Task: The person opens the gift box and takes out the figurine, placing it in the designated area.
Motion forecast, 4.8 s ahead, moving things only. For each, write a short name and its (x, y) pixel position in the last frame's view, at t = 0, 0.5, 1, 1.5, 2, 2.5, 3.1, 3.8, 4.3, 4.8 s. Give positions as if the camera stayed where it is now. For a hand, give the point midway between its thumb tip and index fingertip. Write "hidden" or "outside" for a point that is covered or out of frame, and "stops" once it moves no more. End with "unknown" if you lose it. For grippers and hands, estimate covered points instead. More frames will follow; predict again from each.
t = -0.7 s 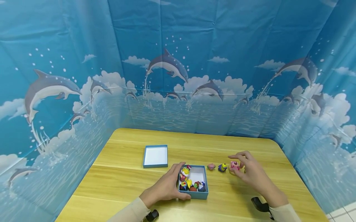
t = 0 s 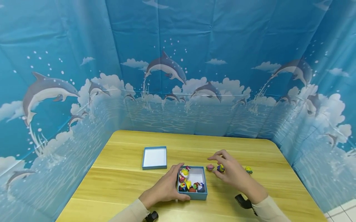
right hand: (216, 166) (203, 168) (194, 171) (190, 175) (188, 176) (189, 175) (192, 173) (194, 173) (194, 173) (191, 171)

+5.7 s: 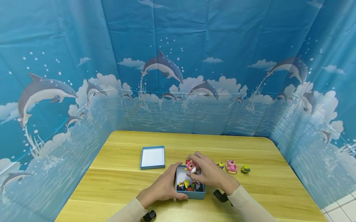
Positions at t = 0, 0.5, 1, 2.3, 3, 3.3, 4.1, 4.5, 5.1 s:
pink bear figurine with white and yellow base: (191, 166) (198, 165) (204, 164) (212, 168) (211, 173) stops
right hand: (192, 168) (197, 169) (200, 164) (214, 170) (212, 175) (212, 176) (212, 175) (214, 172) (212, 170)

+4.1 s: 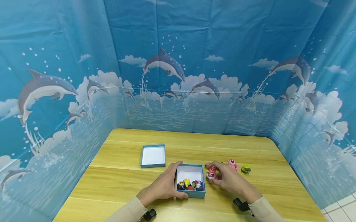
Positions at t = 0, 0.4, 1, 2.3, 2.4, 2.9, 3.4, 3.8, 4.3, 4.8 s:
right hand: (213, 174) (215, 172) (213, 169) (192, 176) (191, 177) (187, 182) (187, 186) (187, 186) (189, 184) (191, 182)

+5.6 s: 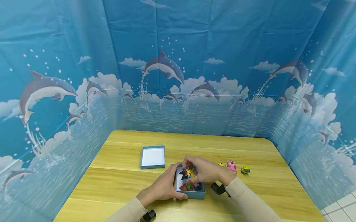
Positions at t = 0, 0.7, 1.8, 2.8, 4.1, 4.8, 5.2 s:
duck figurine with black witch hat and broom: (187, 175) (191, 171) (198, 166) (203, 165) (218, 163) (227, 164) (230, 167)
right hand: (191, 175) (191, 173) (197, 167) (201, 166) (216, 161) (227, 164) (229, 168)

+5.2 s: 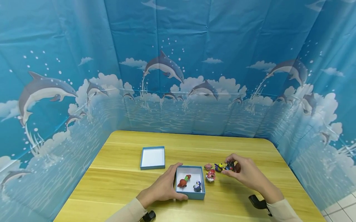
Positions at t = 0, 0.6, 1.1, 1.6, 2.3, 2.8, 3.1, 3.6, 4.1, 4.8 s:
duck figurine with black witch hat and broom: (230, 166) (229, 174) (226, 178) (224, 178) (223, 178) (221, 180) (221, 180) (221, 180) hidden hidden
right hand: (229, 168) (229, 178) (226, 181) (226, 181) (227, 177) (224, 172) (220, 172) (213, 172) (204, 172) (191, 176)

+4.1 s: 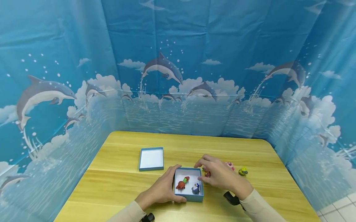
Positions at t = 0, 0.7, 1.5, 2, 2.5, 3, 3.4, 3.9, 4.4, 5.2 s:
orange fox figurine in green shirt: (182, 184) (182, 184) (182, 184) (181, 183) (181, 183) (181, 182) (182, 179) (184, 178) (187, 176) (193, 173)
right hand: (202, 174) (190, 178) (185, 187) (186, 188) (186, 188) (185, 185) (186, 182) (187, 178) (188, 178) (194, 176)

